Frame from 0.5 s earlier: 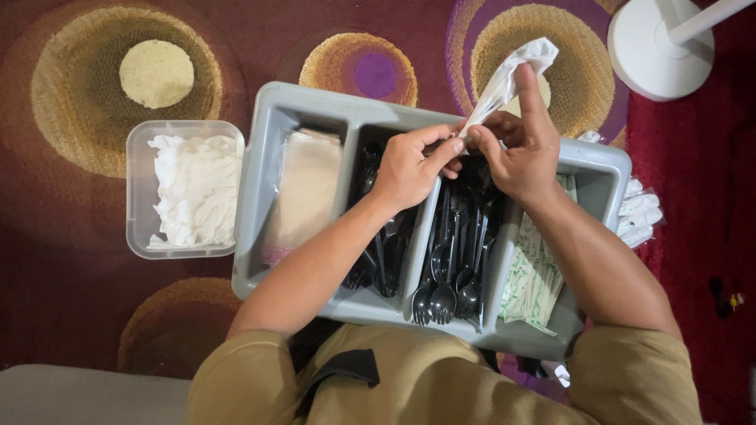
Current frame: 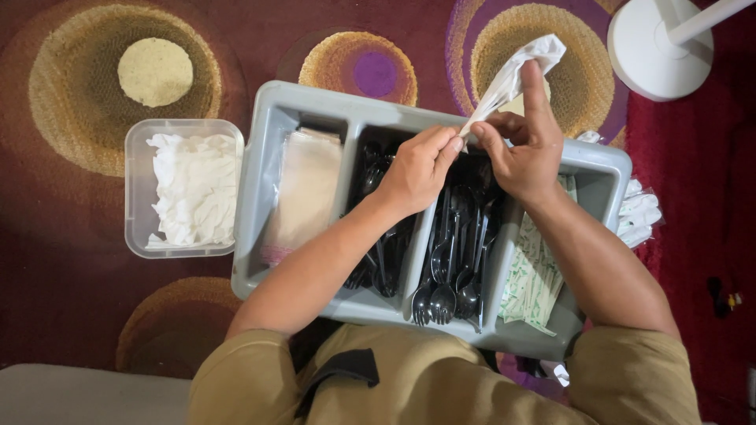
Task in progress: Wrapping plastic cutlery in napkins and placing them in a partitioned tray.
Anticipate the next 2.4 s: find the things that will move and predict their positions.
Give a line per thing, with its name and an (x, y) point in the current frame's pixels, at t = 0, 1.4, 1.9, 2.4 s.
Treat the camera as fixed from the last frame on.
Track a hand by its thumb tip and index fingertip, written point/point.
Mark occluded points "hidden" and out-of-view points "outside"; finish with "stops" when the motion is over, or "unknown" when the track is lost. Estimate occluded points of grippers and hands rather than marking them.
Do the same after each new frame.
black plastic cutlery wrapped in white napkin: (508, 80) (607, 58) (664, 16) (641, 61)
right hand: (477, 123)/(534, 69) (595, 56)/(621, 45) (600, 49)/outside (667, 54)/(689, 74)

